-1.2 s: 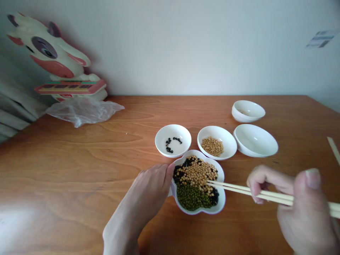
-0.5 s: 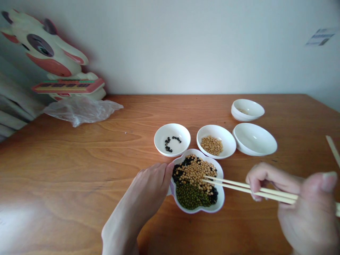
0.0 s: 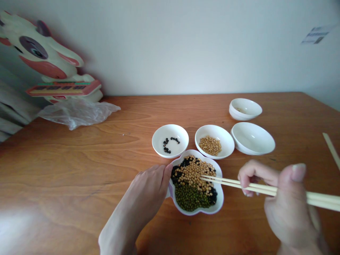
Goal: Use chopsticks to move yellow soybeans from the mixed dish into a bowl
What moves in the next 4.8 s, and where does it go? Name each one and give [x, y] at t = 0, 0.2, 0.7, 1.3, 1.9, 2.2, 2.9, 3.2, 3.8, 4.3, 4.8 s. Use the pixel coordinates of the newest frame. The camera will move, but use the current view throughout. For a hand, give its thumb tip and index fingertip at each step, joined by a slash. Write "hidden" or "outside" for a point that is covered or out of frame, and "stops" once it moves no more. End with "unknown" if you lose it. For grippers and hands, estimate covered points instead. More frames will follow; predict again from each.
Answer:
pair of wooden chopsticks: [258, 188] [257, 188] [261, 195] [271, 193] [261, 194] [260, 194] [257, 195] [255, 196] [263, 198] [256, 194] [256, 194]
right hand: [305, 177]/[247, 197] [306, 176]/[250, 196] [305, 182]/[255, 204] outside/[269, 201] [310, 186]/[251, 200] [309, 182]/[249, 200] [297, 180]/[243, 198] [288, 181]/[243, 201] [322, 191]/[254, 206] [280, 177]/[243, 197] [281, 179]/[242, 198]

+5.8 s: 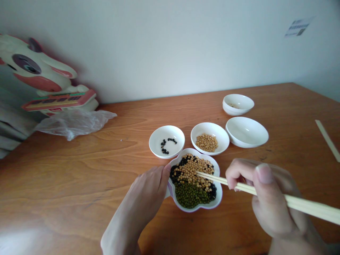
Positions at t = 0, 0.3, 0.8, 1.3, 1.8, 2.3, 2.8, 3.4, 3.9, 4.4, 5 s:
pair of wooden chopsticks: [249, 189] [250, 191] [249, 191] [249, 188] [254, 188] [259, 188] [248, 185] [246, 184] hidden hidden [244, 186]
right hand: [256, 171]/[240, 196] [269, 172]/[242, 197] [259, 173]/[243, 196] [250, 168]/[239, 192] unknown

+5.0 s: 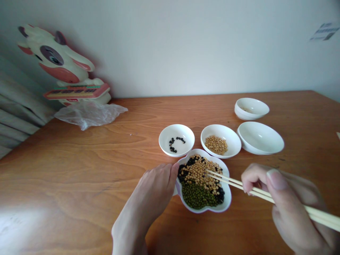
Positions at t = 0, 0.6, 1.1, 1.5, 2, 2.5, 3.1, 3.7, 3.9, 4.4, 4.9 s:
pair of wooden chopsticks: [259, 193] [267, 194] [278, 166] [271, 173] [265, 174] [257, 203] [256, 195] [255, 190] [259, 190] [254, 195] [260, 204]
left hand: [170, 177]/[178, 168] [172, 176]/[178, 171] [171, 177]/[177, 170] [171, 176]/[178, 169] [174, 170]/[178, 172] [163, 183]/[171, 181] [170, 187]/[171, 185] [168, 189]/[170, 188] [169, 190]/[172, 192] [168, 193]/[170, 192] [168, 195]/[171, 195]
right hand: [269, 178]/[253, 194] [306, 182]/[259, 199] outside/[281, 169] outside/[270, 174] [334, 171]/[264, 176] [292, 209]/[252, 205] unknown

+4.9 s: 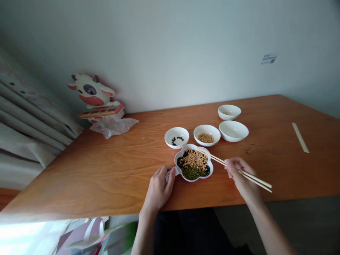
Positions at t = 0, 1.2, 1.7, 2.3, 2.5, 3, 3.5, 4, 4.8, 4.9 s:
pair of wooden chopsticks: [233, 169] [223, 145] [235, 147] [229, 147] [229, 146] [228, 148] [228, 148] stops
right hand: [227, 162]/[227, 167] [221, 136]/[215, 151] [235, 137]/[229, 157] [233, 134]/[224, 155] [235, 132]/[224, 154] [232, 136]/[222, 157] [232, 136]/[222, 156] [232, 138]/[223, 156] [234, 136]/[224, 156] [235, 136]/[225, 156]

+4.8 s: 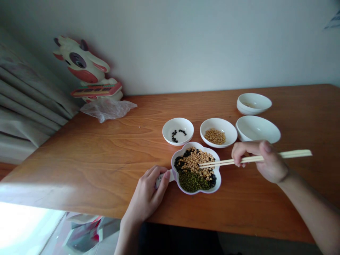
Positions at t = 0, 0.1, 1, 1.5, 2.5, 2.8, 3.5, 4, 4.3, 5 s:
pair of wooden chopsticks: [252, 159] [254, 158] [252, 159] [253, 156] [253, 159] [252, 158] [253, 157] [270, 151] [278, 139] [264, 146]
right hand: [266, 144]/[239, 167] [268, 143]/[240, 167] [260, 145]/[238, 167] [256, 136]/[239, 161] [264, 145]/[239, 166] [262, 144]/[238, 165] [259, 139]/[240, 164] [291, 128]/[254, 156] outside/[274, 140] [285, 142]/[246, 143]

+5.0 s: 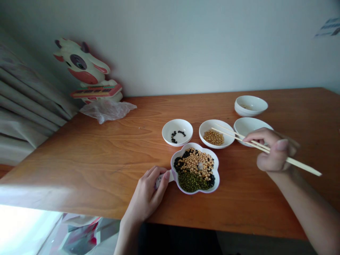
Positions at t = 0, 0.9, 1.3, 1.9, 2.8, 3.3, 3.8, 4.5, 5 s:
pair of wooden chopsticks: [260, 147] [246, 157] [250, 157] [253, 157] [248, 156] [261, 150] [248, 156] [247, 157] [245, 159]
right hand: [279, 142]/[243, 143] [262, 140]/[236, 165] [268, 139]/[240, 164] [274, 139]/[242, 165] [266, 138]/[237, 164] [292, 128]/[249, 156] [269, 138]/[238, 163] [253, 141]/[236, 165] [241, 148]/[232, 153]

